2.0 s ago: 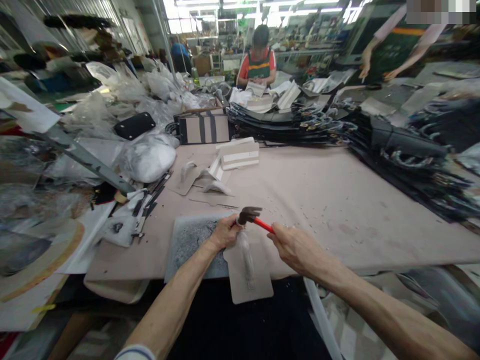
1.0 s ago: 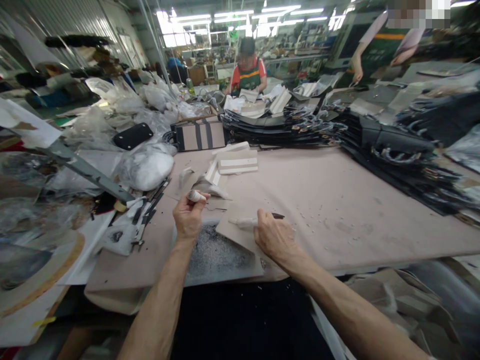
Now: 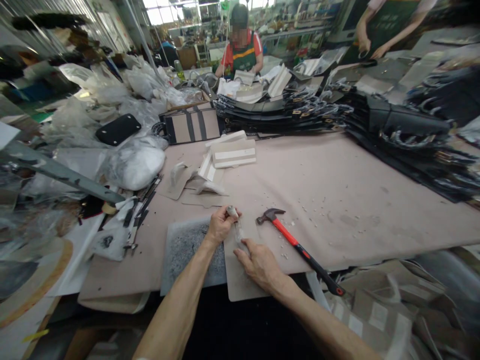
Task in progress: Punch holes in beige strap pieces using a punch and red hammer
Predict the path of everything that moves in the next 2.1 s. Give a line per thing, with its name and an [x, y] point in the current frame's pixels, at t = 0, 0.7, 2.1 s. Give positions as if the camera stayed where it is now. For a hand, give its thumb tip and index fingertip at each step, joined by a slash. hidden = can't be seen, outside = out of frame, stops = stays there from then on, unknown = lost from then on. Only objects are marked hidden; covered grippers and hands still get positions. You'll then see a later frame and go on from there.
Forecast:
left hand: [239, 216]/[236, 211] [240, 218]/[238, 213] [240, 222]/[242, 222]
right hand: [237, 250]/[239, 243] [290, 241]/[292, 241] [280, 237]/[282, 241]

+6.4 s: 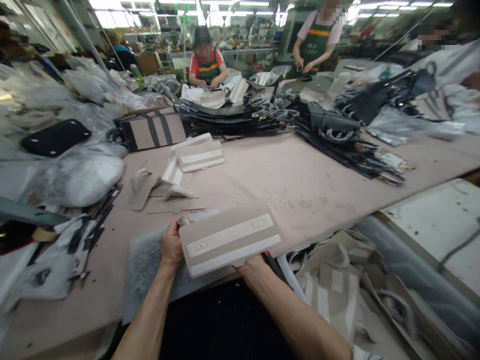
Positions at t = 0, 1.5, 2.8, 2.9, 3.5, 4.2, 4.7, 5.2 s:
metal hole punch: [182, 223] [184, 223] [181, 231] [182, 231] [182, 227] [181, 224] [174, 224] [200, 215]
beige panel with wrapped handle: [230, 238] hidden outside outside hidden hidden hidden hidden
beige panel with wrapped handle: [174, 194] [174, 194] [174, 194] [174, 194] [174, 194] [180, 204] [208, 256] [212, 263]
left hand: [193, 229]/[189, 221] [193, 226]/[190, 222] [191, 232]/[189, 231] [192, 233]/[188, 230] unknown

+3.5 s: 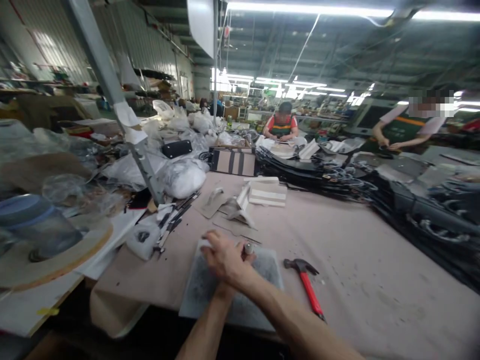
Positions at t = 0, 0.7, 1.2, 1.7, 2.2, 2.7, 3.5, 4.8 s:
red and black claw hammer: [313, 300] [313, 300] [313, 300] [313, 300] [313, 300] [313, 300] [322, 311] [338, 268]
metal hole punch: [247, 250] [247, 246] [245, 243] [268, 247] [267, 246] [268, 246] [270, 247] [269, 251]
beige panel with wrapped handle: [240, 221] [247, 228] [269, 293] [268, 303] [270, 303] [271, 302] [276, 304] [276, 304]
right hand: [203, 251]/[198, 241] [249, 219]/[250, 215] [278, 290]/[277, 267] [273, 299]/[270, 282] [275, 298]/[271, 282] [275, 299]/[271, 281] [318, 310]/[318, 304] [319, 268]/[310, 258]

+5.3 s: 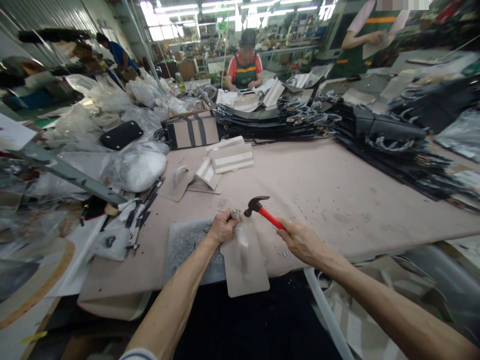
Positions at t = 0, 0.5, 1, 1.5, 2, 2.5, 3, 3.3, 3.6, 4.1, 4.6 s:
red and black claw hammer: [287, 231] [287, 248] stops
metal hole punch: [235, 216] [235, 215] [235, 214] [235, 214] [234, 214] [212, 208] [220, 212] stops
beige panel with wrapped handle: [245, 257] [245, 257] [245, 257] [245, 257] [245, 257] [262, 246] [284, 231] [286, 231] [286, 233] [274, 252] [251, 269]
left hand: [239, 220]/[242, 216] [239, 218]/[239, 212] [239, 218]/[239, 212] [238, 218]/[239, 213] [239, 219]/[239, 214] [217, 208]/[214, 207] [225, 212]/[223, 210] stops
right hand: [280, 230]/[277, 230] [280, 241]/[277, 241] [281, 242]/[277, 237] [281, 242]/[278, 237] [255, 245]/[241, 231] [267, 224]/[254, 224] [281, 223]/[271, 218] [288, 228]/[278, 220] [286, 227]/[277, 220] [272, 226]/[262, 222] [255, 245]/[248, 236]

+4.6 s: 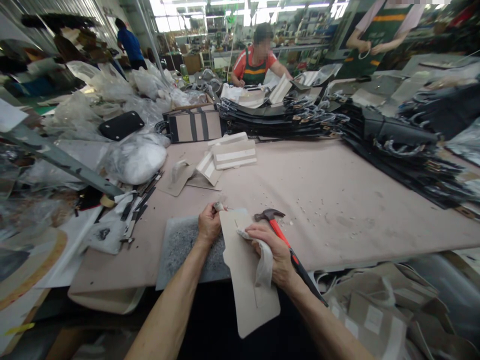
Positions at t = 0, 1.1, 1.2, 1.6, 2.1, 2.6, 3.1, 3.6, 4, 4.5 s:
metal hole punch: [218, 207] [221, 210] [222, 211] [225, 210] [226, 211] [226, 211] [229, 214] [230, 217] [228, 221] [228, 223]
beige panel with wrapped handle: [249, 270] [241, 258] [241, 256] [240, 252] [241, 252] [239, 252] [241, 256] [243, 260] stops
left hand: [226, 211]/[223, 206] [226, 211]/[222, 206] [227, 212]/[224, 207] [230, 212]/[227, 207] [230, 213]/[228, 208] [230, 214]/[228, 208] [234, 216]/[232, 212] [237, 221]/[230, 213] [235, 225]/[226, 213] [233, 225]/[228, 217]
right hand: [254, 245]/[248, 235] [243, 249]/[233, 243] [243, 248]/[232, 242] [244, 246]/[233, 238] [244, 246]/[234, 240] [244, 244]/[235, 239] [243, 247]/[234, 243] stops

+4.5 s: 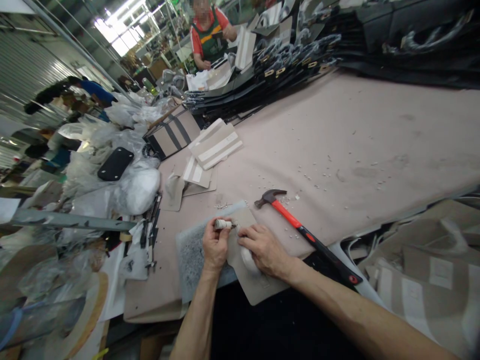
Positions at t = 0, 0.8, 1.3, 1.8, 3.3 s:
red and black claw hammer: [301, 229] [301, 229] [301, 229] [298, 233] [281, 219]
left hand: [228, 226]/[222, 219] [232, 224]/[224, 220] [235, 225]/[230, 220] [235, 226]/[234, 222] [235, 225]/[232, 216]
right hand: [248, 246]/[238, 245] [248, 245]/[238, 245] [260, 240]/[245, 231] [292, 236]/[294, 234] [271, 222]/[278, 224]

